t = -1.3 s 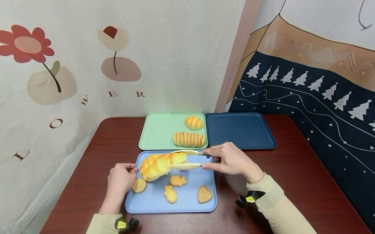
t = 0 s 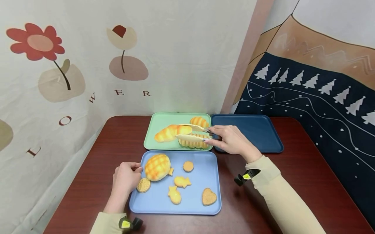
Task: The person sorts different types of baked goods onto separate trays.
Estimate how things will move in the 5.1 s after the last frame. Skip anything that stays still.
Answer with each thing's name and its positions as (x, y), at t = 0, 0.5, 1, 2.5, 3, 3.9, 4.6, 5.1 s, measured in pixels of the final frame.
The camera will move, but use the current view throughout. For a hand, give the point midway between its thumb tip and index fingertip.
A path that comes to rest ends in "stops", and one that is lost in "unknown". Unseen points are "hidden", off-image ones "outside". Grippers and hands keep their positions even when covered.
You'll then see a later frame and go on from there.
cream kitchen tongs: (205, 134) (204, 128) (204, 124) (196, 119) (195, 120) (193, 119) (194, 119) (198, 120)
long tapered croissant: (172, 133) (172, 125) (174, 120) (172, 115) (171, 116) (170, 118) (173, 122) (173, 122)
right hand: (201, 136) (199, 129) (198, 125) (191, 122) (191, 124) (189, 125) (189, 122) (193, 121)

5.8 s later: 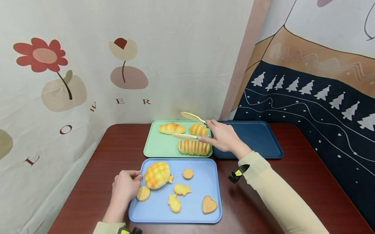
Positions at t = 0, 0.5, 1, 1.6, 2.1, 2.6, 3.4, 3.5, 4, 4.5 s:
cream kitchen tongs: (202, 131) (202, 137) (204, 144) (203, 153) (194, 165) (190, 170) (187, 174) stops
right hand: (197, 130) (197, 137) (198, 143) (194, 153) (189, 164) (183, 170) (179, 172) (179, 173) (179, 174) (181, 176)

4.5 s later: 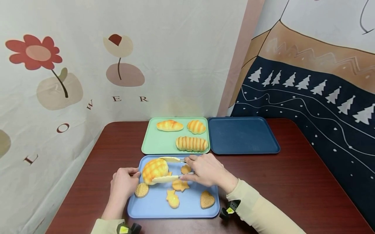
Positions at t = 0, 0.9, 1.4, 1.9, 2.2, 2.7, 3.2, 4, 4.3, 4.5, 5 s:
cream kitchen tongs: (184, 169) (187, 159) (187, 153) (187, 147) (187, 145) (187, 139) (186, 137) (182, 138) stops
round crosshatched bun: (155, 171) (156, 160) (155, 153) (156, 146) (157, 142) (160, 137) stops
right hand: (178, 172) (180, 160) (180, 155) (181, 150) (182, 145) (181, 140) (180, 140) (177, 141) stops

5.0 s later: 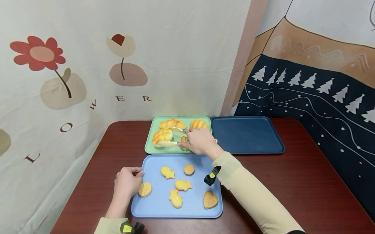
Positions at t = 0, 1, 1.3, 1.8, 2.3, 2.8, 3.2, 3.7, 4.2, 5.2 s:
cream kitchen tongs: (183, 138) (185, 138) (189, 137) (199, 140) (212, 158) (214, 166) (214, 168) (213, 169) (213, 169) (228, 152)
small round scalloped cookie: (189, 170) (189, 170) (189, 170) (189, 170) (189, 170) (189, 170) (189, 170) (189, 170) (191, 166) (205, 146)
right hand: (178, 142) (179, 139) (182, 137) (194, 139) (207, 160) (207, 167) (206, 169) (207, 173) (208, 171) (223, 154)

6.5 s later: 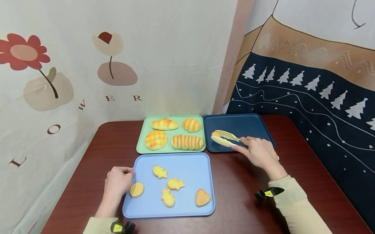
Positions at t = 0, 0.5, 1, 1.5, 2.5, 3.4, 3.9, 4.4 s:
cream kitchen tongs: (237, 143) (239, 144) (239, 145) (239, 145) (218, 168) (209, 185) (205, 187) (204, 186)
right hand: (231, 143) (233, 145) (234, 145) (235, 145) (212, 169) (203, 188) (199, 189) (198, 189)

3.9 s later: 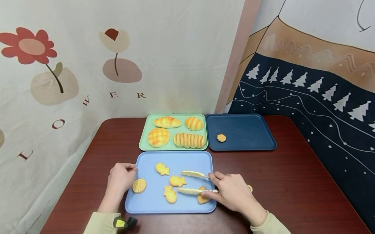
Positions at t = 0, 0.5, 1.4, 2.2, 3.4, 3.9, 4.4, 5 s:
cream kitchen tongs: (207, 185) (206, 184) (211, 181) (216, 175) (244, 152) (254, 148) (259, 148) (263, 149)
fish-shaped cookie: (178, 181) (178, 181) (181, 179) (188, 173) (219, 144) (230, 139) (235, 140) (239, 140)
right hand: (201, 187) (200, 186) (204, 185) (210, 179) (238, 154) (249, 149) (254, 149) (258, 149)

